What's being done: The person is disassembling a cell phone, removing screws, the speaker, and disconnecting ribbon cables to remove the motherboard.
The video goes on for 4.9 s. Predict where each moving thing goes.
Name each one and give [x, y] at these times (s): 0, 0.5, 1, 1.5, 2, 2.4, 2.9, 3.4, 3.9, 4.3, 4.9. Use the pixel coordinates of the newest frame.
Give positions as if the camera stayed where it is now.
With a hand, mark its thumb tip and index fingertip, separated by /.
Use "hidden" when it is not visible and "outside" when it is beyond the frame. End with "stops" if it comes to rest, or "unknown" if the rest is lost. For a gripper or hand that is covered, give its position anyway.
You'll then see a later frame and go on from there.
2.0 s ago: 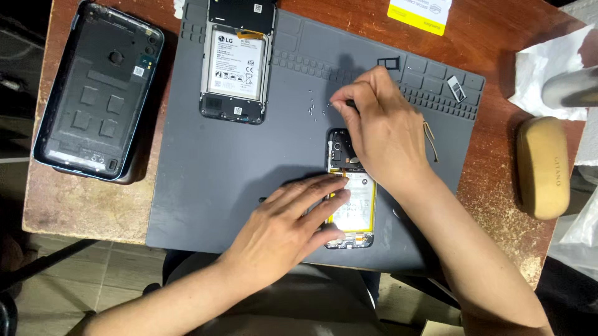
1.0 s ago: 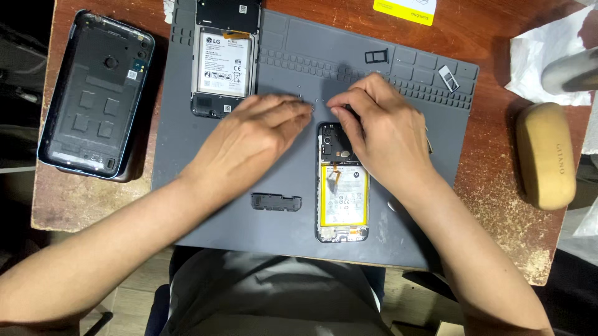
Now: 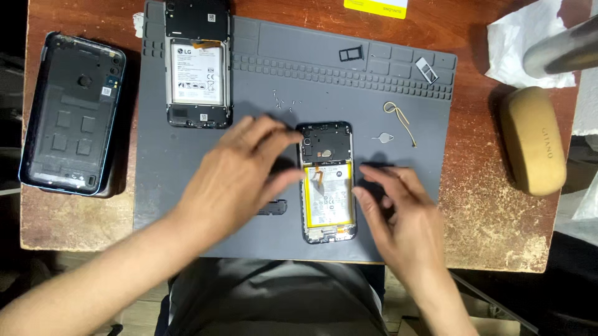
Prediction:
opened Motorola phone with yellow-edged battery: [327, 183] [325, 188] [309, 187] [339, 161] [349, 149] [359, 151] [367, 154] [376, 157] [377, 160] [379, 163] [378, 169]
small black precision screwdriver: [359, 148] [349, 173] [339, 199] [365, 172] [374, 169] [382, 167] [393, 164] hidden hidden hidden hidden
left hand: [308, 173]/[297, 136] [306, 201]/[299, 151] [296, 203]/[309, 160] [300, 182]/[304, 150] [274, 166]/[283, 145] [298, 193]/[302, 173] [297, 160]/[296, 135] [303, 158]/[304, 119] [310, 154]/[316, 124] [296, 131]/[300, 111] [312, 111]/[304, 104]
right hand: [360, 193]/[363, 171] [340, 207]/[348, 178] [301, 226]/[320, 168] [321, 195]/[346, 140] [330, 187]/[347, 134] [343, 186]/[361, 133] [362, 187]/[376, 136] [375, 188]/[377, 135] [377, 193]/[377, 138] [380, 197]/[379, 142] [382, 201]/[376, 147]

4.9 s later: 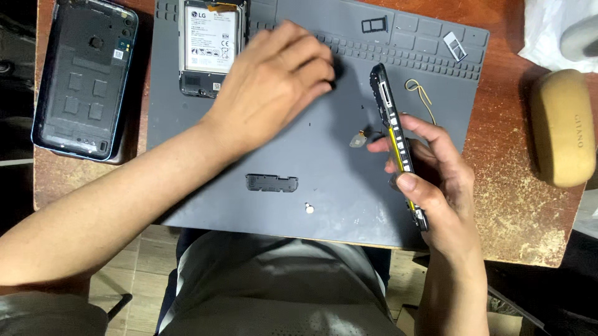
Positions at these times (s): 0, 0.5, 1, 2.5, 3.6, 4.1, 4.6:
opened Motorola phone with yellow-edged battery: [398, 146] [400, 147] [402, 154] [384, 168] [361, 174] [357, 166] [356, 166]
left hand: [331, 82]/[323, 74] [324, 69]/[312, 66] [312, 63]/[300, 57] [324, 126]/[329, 100] [334, 154]/[345, 136] [331, 146]/[341, 124] [329, 145]/[340, 123]
right hand: [401, 178]/[398, 123] [402, 179]/[399, 124] [426, 178]/[390, 145] [429, 182]/[361, 163] [392, 179]/[373, 168] [390, 165]/[383, 141] [386, 164]/[381, 143]

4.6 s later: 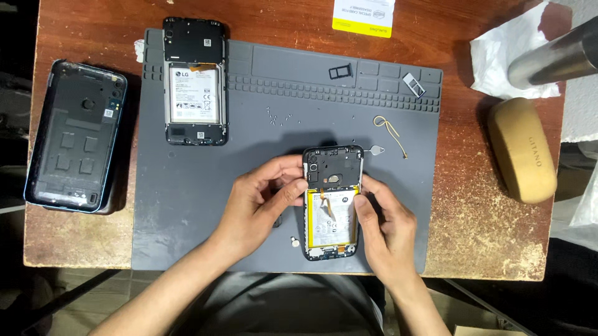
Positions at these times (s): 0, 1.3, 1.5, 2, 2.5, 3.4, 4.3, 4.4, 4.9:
small black precision screwdriver: hidden hidden hidden [404, 165] [403, 151] [387, 145] stops
left hand: [305, 186]/[314, 165] [306, 187]/[315, 166] [306, 183]/[312, 165] [304, 180]/[311, 162] [300, 178]/[312, 162] [303, 179]/[308, 161] [309, 177]/[311, 162] [310, 176]/[310, 162] [330, 179]/[330, 137]
right hand: [361, 199]/[355, 178] [362, 197]/[357, 177] [364, 197]/[358, 177] [400, 169]/[399, 159] [417, 153]/[411, 147] [400, 146]/[390, 139] [399, 143]/[391, 144] [397, 143]/[391, 144] [389, 144]/[382, 140]

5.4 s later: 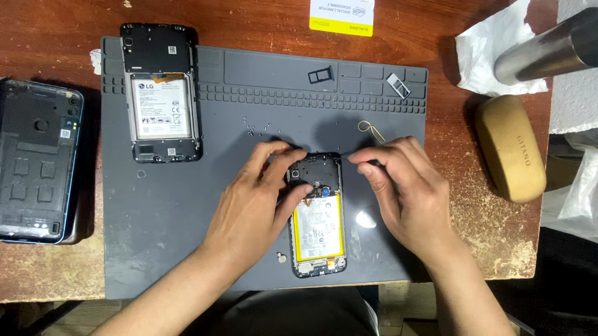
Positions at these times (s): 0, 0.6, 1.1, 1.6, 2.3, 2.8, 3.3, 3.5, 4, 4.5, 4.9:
opened Motorola phone with yellow-edged battery: [317, 215] [307, 222] [307, 230] [312, 229] stops
small black precision screwdriver: [368, 161] [386, 150] [322, 115] [325, 113] hidden hidden hidden hidden [334, 116] [320, 124] [285, 128]
left hand: [306, 186]/[304, 155] [290, 202]/[288, 164] [290, 216]/[287, 179] [295, 206]/[295, 172] [272, 178]/[281, 159] [268, 185]/[262, 173] [246, 157]/[238, 142] [244, 152]/[235, 136] [281, 160]/[277, 158] [272, 146]/[268, 149] [260, 120]/[248, 131]
right hand: [363, 166]/[358, 158] [386, 146]/[375, 154] [317, 112]/[315, 132] [316, 105]/[319, 126] [309, 140]/[302, 143] [308, 157]/[289, 170] [286, 143]/[285, 142] [283, 128]/[282, 125] [321, 123]/[321, 111] [305, 125]/[310, 120] [272, 130]/[279, 123]

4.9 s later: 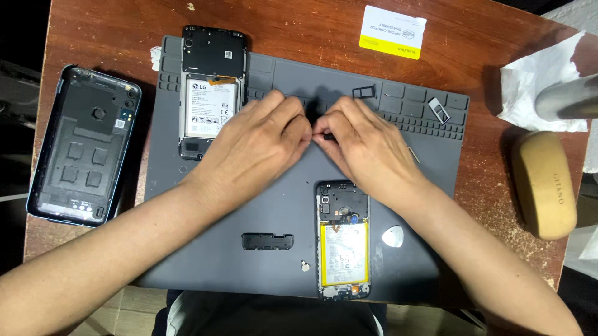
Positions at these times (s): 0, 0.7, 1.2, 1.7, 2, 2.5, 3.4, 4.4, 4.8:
small black precision screwdriver: [328, 136] [380, 140] [400, 180] [399, 184] [403, 187] [395, 189] [389, 188] [391, 191] [390, 194]
left hand: [307, 126]/[294, 135] [303, 131]/[312, 127] [346, 202]/[350, 178] stops
right hand: [315, 137]/[324, 131] [370, 146]/[364, 130] [399, 179]/[393, 172] [394, 187]/[388, 178] [390, 189]/[386, 178] [382, 197]/[390, 169] [385, 194]/[381, 177] [392, 193]/[378, 182] [390, 195]/[383, 174]

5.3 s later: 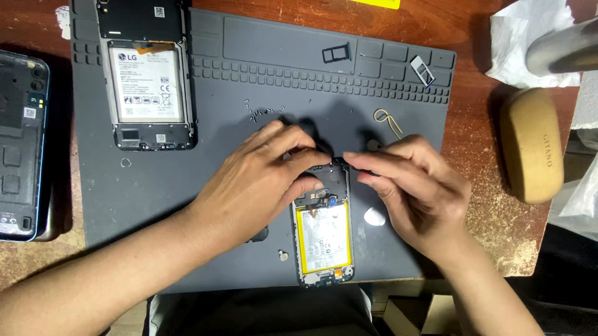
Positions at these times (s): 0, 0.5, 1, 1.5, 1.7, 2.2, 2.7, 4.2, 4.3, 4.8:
left hand: [321, 188]/[326, 159] [322, 185]/[324, 159] [321, 189]/[324, 160] [321, 189]/[326, 158] [321, 188]/[325, 157] [305, 210]/[326, 157] [298, 212]/[325, 159] [294, 209]/[321, 159] stops
right hand: [361, 177]/[355, 157] [356, 185]/[352, 166] [365, 176]/[357, 155] [366, 177]/[358, 150] [367, 174]/[352, 157] [368, 175]/[348, 159] [358, 176]/[355, 148] [360, 175]/[353, 155] [364, 174]/[358, 144] [364, 175]/[354, 143]

